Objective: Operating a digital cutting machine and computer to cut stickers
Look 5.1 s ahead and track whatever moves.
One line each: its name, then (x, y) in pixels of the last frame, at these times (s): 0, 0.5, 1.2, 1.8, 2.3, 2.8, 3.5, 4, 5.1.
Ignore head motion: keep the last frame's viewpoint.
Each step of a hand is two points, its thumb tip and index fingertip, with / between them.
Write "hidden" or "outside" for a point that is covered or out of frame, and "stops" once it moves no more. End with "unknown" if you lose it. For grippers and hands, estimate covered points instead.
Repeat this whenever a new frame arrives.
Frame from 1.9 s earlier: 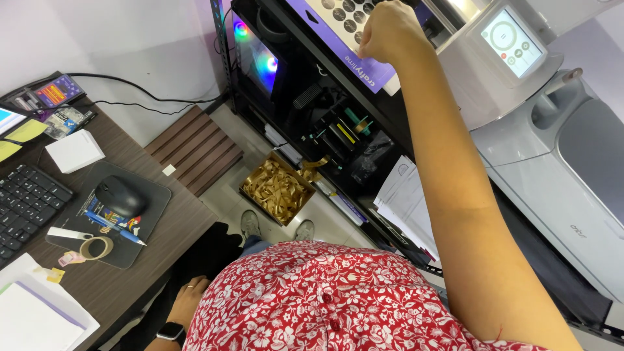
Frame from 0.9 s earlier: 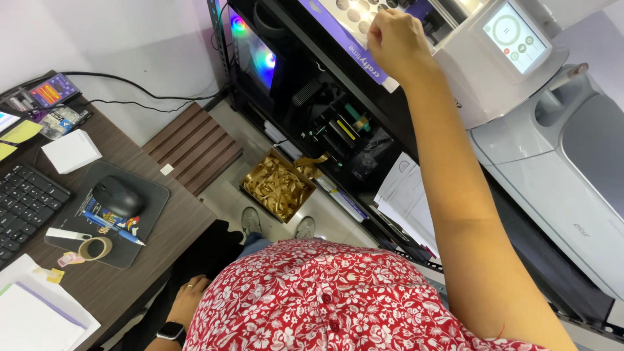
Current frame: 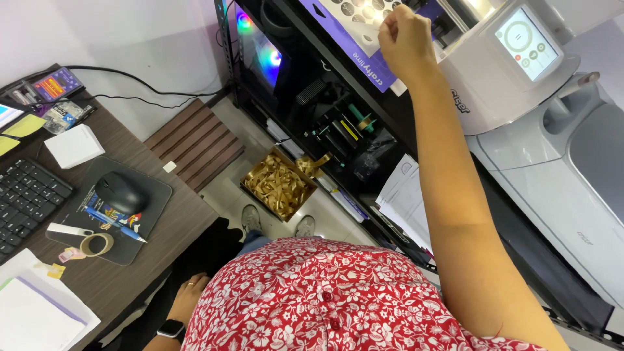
left hand: (221, 297)/(217, 279) (221, 297)/(216, 280) (221, 299)/(216, 282) (221, 299)/(218, 282) (221, 297)/(218, 282) (221, 296)/(217, 280) (201, 276)/(203, 262) (213, 290)/(211, 282) (203, 296)/(205, 272)
right hand: (389, 30)/(385, 36) (383, 40)/(374, 50) (373, 46)/(371, 41) (381, 30)/(376, 25) (388, 25)/(383, 21) (354, 54)/(367, 33) (338, 86)/(354, 37) (434, 151)/(428, 148) (451, 158)/(447, 152)

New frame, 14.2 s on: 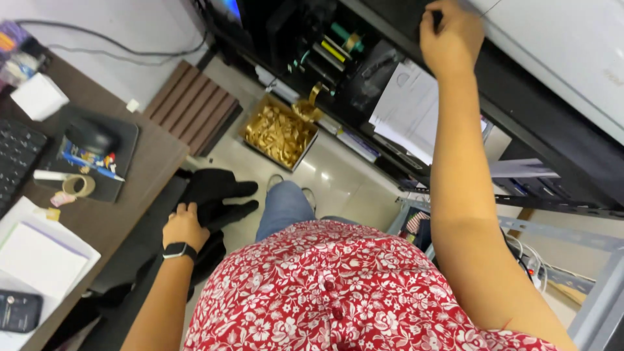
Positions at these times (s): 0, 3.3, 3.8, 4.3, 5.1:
gold satin ribbon: (280, 133) (267, 124) (269, 130) (248, 117) (265, 150)
right hand: (427, 13)/(426, 10) (289, 135)/(297, 127) (300, 118)/(303, 116) (264, 150)/(263, 148) (338, 246)/(341, 244)

